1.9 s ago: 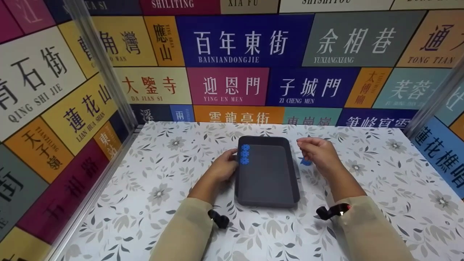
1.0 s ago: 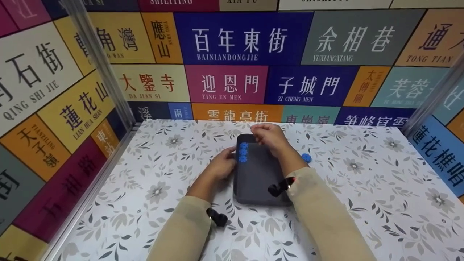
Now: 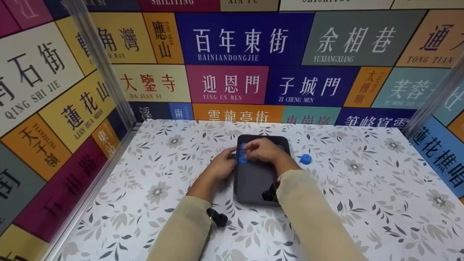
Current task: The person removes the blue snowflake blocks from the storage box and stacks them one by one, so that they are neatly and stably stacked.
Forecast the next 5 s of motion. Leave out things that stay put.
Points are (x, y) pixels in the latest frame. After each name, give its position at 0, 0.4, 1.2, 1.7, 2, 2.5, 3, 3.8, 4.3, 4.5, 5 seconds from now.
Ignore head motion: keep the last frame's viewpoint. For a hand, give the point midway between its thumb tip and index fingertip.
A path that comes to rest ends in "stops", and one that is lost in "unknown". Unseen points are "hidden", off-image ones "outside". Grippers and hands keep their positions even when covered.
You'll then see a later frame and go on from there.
blue snowflake block: (243, 159) (243, 159) (242, 160) (243, 159) (242, 158) (242, 156) (245, 136) (284, 140) (309, 147) (309, 152) (307, 154)
right hand: (249, 150) (249, 154) (250, 156) (250, 154) (249, 153) (249, 149) (254, 131) (293, 136) (317, 143) (316, 147) (316, 149)

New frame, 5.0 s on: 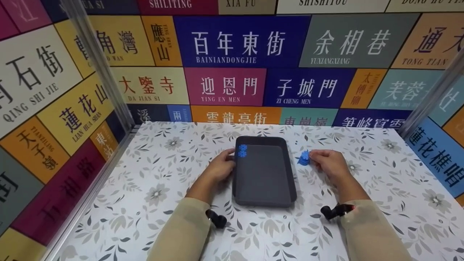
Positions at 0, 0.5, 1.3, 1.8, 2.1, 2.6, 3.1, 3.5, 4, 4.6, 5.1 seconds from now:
right hand: (314, 150) (313, 151) (312, 152) (313, 151) (312, 152) (312, 151) (306, 142) (284, 140) (265, 132) (260, 123) (255, 138)

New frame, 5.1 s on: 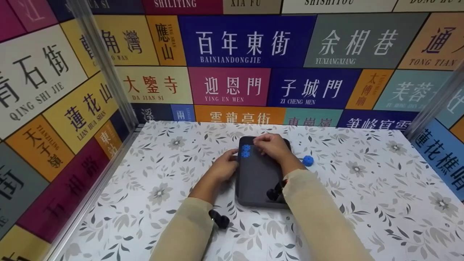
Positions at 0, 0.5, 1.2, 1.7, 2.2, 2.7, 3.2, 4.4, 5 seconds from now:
blue snowflake block: (246, 154) (246, 154) (245, 154) (245, 154) (245, 156) (245, 157) (246, 156) (266, 134) (306, 147)
right hand: (258, 139) (251, 147) (251, 150) (251, 150) (251, 151) (251, 154) (251, 153) (273, 128) (312, 140)

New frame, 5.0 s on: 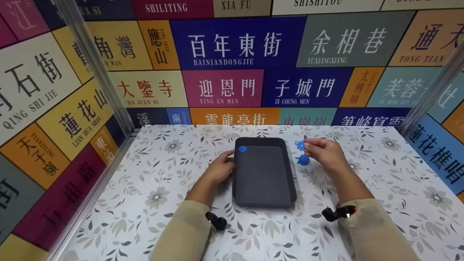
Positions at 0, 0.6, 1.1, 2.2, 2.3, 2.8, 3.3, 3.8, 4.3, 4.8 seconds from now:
blue snowflake block: (301, 146) (307, 155) (306, 155) (304, 157) stops
right hand: (307, 139) (314, 149) (313, 149) (312, 152) (312, 152) (311, 148) (287, 145) (272, 140) (258, 130) (259, 133)

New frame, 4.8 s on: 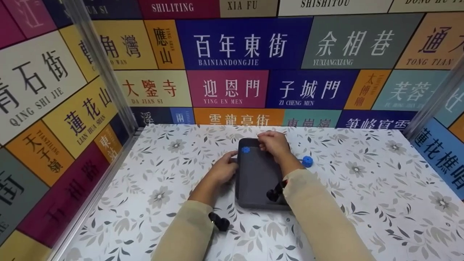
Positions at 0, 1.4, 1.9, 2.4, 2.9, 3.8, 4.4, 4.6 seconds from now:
blue snowflake block: (246, 149) (245, 152) (248, 151) (248, 152) (249, 141) (295, 138) (311, 149) (312, 152)
right hand: (262, 134) (251, 147) (253, 147) (254, 145) (256, 136) (302, 133) (318, 145) (319, 148)

